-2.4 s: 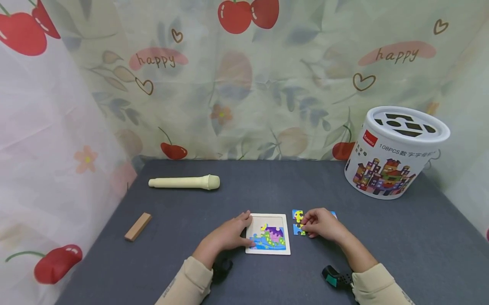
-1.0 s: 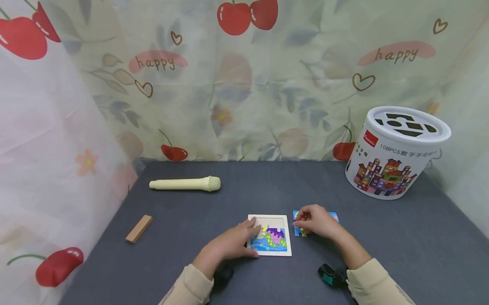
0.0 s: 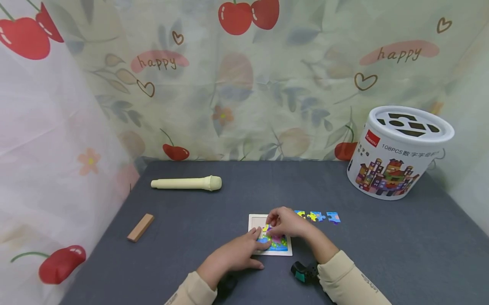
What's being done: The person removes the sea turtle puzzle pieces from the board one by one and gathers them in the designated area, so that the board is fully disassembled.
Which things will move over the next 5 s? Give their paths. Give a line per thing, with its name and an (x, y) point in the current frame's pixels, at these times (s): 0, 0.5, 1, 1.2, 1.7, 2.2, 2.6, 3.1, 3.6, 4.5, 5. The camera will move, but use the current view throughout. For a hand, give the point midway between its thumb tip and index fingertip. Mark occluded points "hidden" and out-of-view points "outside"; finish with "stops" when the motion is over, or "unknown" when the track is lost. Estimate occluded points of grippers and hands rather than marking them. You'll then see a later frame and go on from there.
yellow, green and purple puzzle piece: (267, 233) (268, 232) (271, 227) (275, 227) (296, 229) (311, 230) (318, 231) stops
right hand: (267, 226) (267, 224) (269, 219) (273, 217) (293, 218) (308, 219) (314, 220) (314, 222) stops

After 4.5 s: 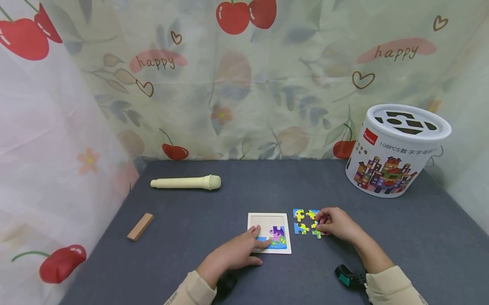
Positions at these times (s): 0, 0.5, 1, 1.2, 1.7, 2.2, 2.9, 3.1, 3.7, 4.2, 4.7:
purple and pink puzzle piece: (278, 231) (278, 231) (278, 231) (278, 231) (278, 231) (278, 231) (281, 230) (288, 229) (310, 225) (326, 228) (336, 230)
right hand: (312, 223) (312, 223) (305, 219) (296, 218) (275, 221) (275, 227) (279, 224) (285, 223) (305, 220) (321, 221) (330, 222)

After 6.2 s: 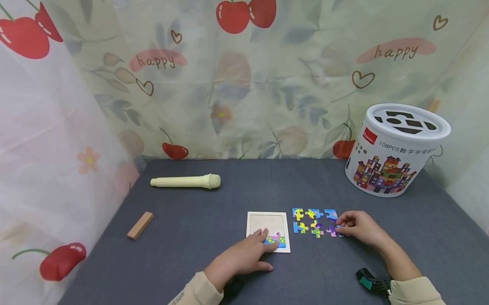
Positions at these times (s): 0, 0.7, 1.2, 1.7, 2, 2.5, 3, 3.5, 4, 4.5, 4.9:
blue corner puzzle piece: hidden hidden hidden (255, 241) (255, 241) (255, 241) (255, 241) (254, 241) (255, 240) (258, 239) (268, 240)
right hand: (332, 225) (331, 225) (329, 220) (312, 217) (294, 217) (267, 221) (255, 233) (255, 234) (255, 233) (258, 231) (270, 231)

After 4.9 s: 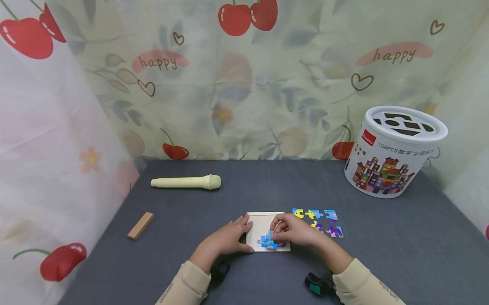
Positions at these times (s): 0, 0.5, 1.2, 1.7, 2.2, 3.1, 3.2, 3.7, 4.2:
blue corner puzzle piece: (268, 240) (285, 242) (300, 244) stops
right hand: (270, 231) (283, 232) (297, 233) (298, 234) (298, 233) (300, 241) (300, 241) (297, 238) (281, 231)

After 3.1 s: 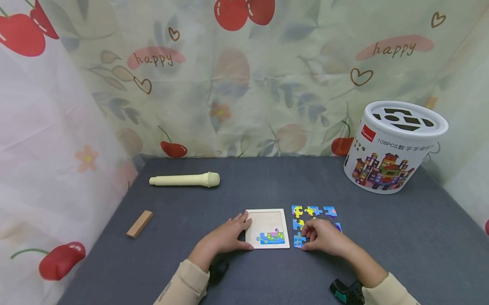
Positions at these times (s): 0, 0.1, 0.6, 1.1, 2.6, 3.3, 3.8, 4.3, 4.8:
blue and green puzzle piece: (266, 239) (266, 239) (266, 239) (266, 239) (265, 238) (267, 235) (278, 234) (298, 233) (309, 238)
right hand: (299, 239) (299, 238) (296, 235) (280, 228) (267, 234) (268, 229) (279, 227) (297, 227) (308, 230)

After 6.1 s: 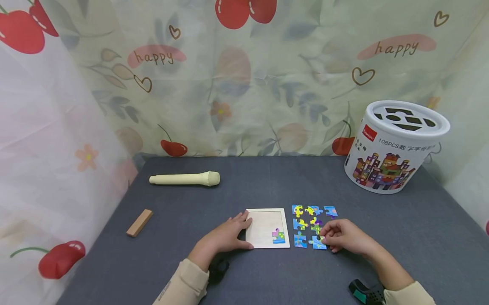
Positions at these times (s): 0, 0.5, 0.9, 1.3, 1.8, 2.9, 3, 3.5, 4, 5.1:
right hand: (317, 237) (318, 237) (318, 237) (317, 235) (304, 228) (273, 228) stops

